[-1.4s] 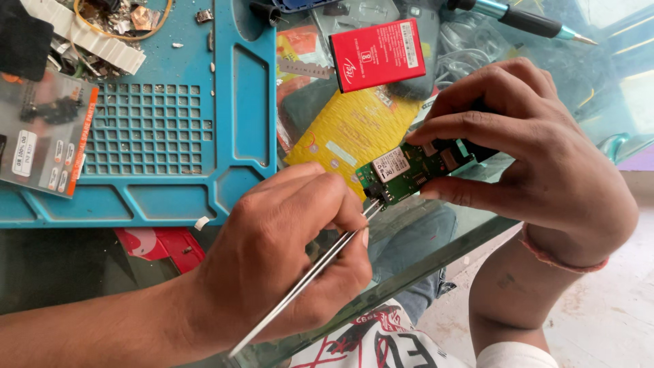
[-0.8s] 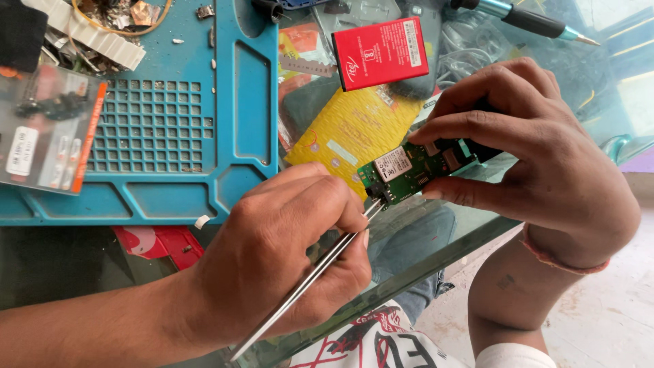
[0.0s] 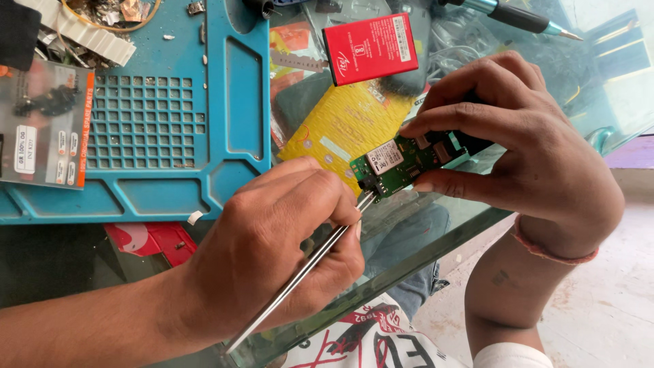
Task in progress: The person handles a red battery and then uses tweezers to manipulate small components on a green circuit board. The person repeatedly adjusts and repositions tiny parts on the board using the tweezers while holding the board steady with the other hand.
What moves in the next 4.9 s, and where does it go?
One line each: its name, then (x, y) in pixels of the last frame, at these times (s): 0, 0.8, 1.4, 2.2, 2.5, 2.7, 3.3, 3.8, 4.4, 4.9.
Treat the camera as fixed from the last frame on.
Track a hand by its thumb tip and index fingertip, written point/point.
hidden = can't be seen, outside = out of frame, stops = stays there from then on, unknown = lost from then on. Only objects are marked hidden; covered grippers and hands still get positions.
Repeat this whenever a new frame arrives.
metal tweezers: (299, 272) (299, 274) (299, 265) (305, 273) (315, 274) (313, 272) (310, 313) (298, 276) (297, 273) (294, 281)
green phone circuit board: (419, 154) (419, 154) (422, 151) (432, 164) (435, 165) (434, 156) (440, 162) (438, 161) stops
left hand: (352, 228)/(340, 219) (351, 232)/(338, 221) (357, 220)/(341, 210) (372, 242)/(355, 232) (379, 244)/(359, 235) (373, 244)/(360, 233) (373, 267)/(367, 268) (353, 251)/(353, 237) (351, 247)/(347, 231) (344, 246)/(337, 237)
right hand: (424, 189)/(412, 132) (425, 188)/(411, 130) (424, 188)/(415, 129) (432, 197)/(427, 152) (427, 193)/(429, 151) (433, 188)/(432, 145) (443, 191)/(435, 149) (445, 188)/(438, 146) (443, 187)/(433, 140) (445, 187)/(436, 136)

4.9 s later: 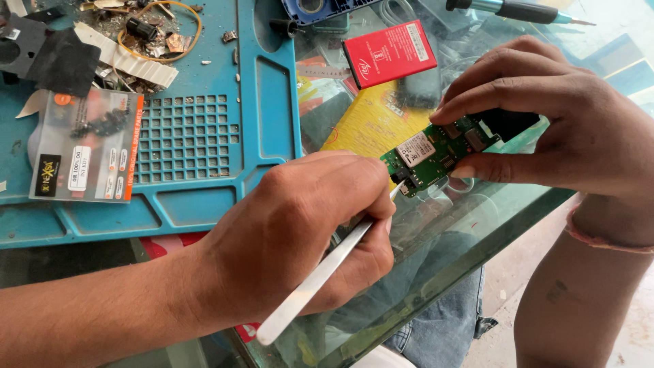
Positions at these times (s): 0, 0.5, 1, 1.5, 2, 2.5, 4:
right hand: (466, 170)/(446, 120) (468, 181)/(448, 131) (475, 183)/(451, 141) (472, 179)/(455, 139) (471, 176)/(457, 136) (472, 177)/(457, 137) (478, 174)/(457, 136)

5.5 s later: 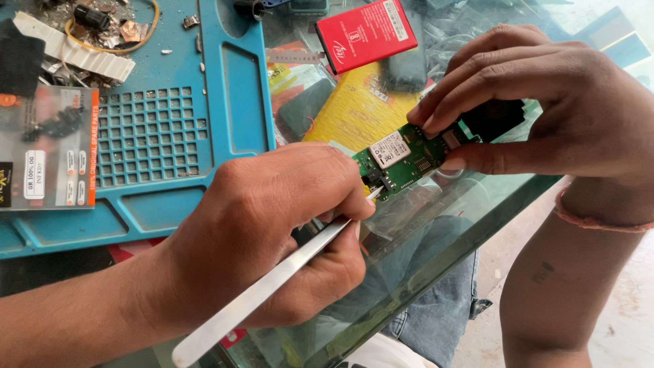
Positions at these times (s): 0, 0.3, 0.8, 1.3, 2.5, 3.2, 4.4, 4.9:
metal tweezers: (281, 275) (286, 275) (287, 276) (287, 272) (282, 273) (283, 275) (298, 242) (293, 249)
green phone circuit board: (430, 143) (430, 142) (429, 141) (431, 141) (427, 139) (427, 139) (412, 133) (401, 134)
left hand: (347, 232)/(346, 213) (347, 229)/(347, 210) (350, 227)/(350, 208) (352, 226)/(340, 213) (344, 221)/(339, 208) (345, 228)/(339, 208) (354, 219)/(338, 210) (354, 217)/(334, 210)
right hand: (454, 167)/(437, 127) (454, 165)/(436, 125) (455, 164)/(438, 124) (455, 160)/(439, 121) (451, 160)/(438, 122) (453, 160)/(437, 121) (432, 159)/(417, 122) (428, 147)/(413, 127)

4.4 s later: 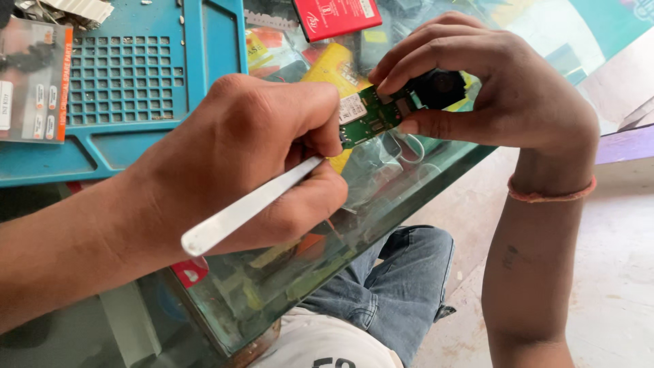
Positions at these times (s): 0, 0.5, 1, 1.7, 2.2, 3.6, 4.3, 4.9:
metal tweezers: (266, 195) (260, 202) (264, 205) (285, 211) (283, 224) (273, 214) (273, 218) (264, 214)
green phone circuit board: (386, 106) (376, 106) (377, 97) (381, 93) (389, 95) (390, 119) stops
left hand: (323, 177)/(308, 168) (323, 175)/(304, 169) (322, 170)/(303, 162) (334, 171)/(313, 161) (328, 182)/(318, 170) (314, 192)/(306, 162) stops
right hand: (404, 134)/(392, 94) (401, 123)/(388, 99) (397, 115)/(382, 81) (407, 101)/(389, 73) (418, 126)/(396, 87) (416, 142)/(393, 100) stops

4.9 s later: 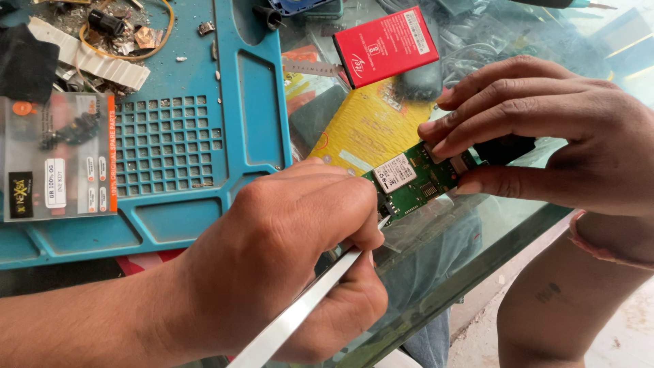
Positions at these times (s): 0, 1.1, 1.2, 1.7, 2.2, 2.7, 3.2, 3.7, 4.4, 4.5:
metal tweezers: (310, 298) (301, 296) (302, 296) (300, 298) (298, 298) (301, 296) (301, 297) (280, 298) (285, 296) (301, 295)
left hand: (358, 263)/(347, 250) (349, 255)/(343, 243) (348, 253)/(345, 239) (347, 256)/(340, 243) (345, 251)/(338, 239) (344, 254)/(341, 240) (340, 255)/(337, 241) (344, 253)/(331, 238) (339, 248)/(333, 239) (335, 253)/(342, 242)
right hand: (466, 187)/(444, 146) (464, 185)/(443, 149) (464, 185)/(443, 149) (465, 185)/(442, 150) (463, 182)/(445, 148) (462, 181)/(443, 147) (459, 180)/(443, 148) (463, 184)/(445, 148) (467, 189)/(442, 136) (480, 180)/(447, 127)

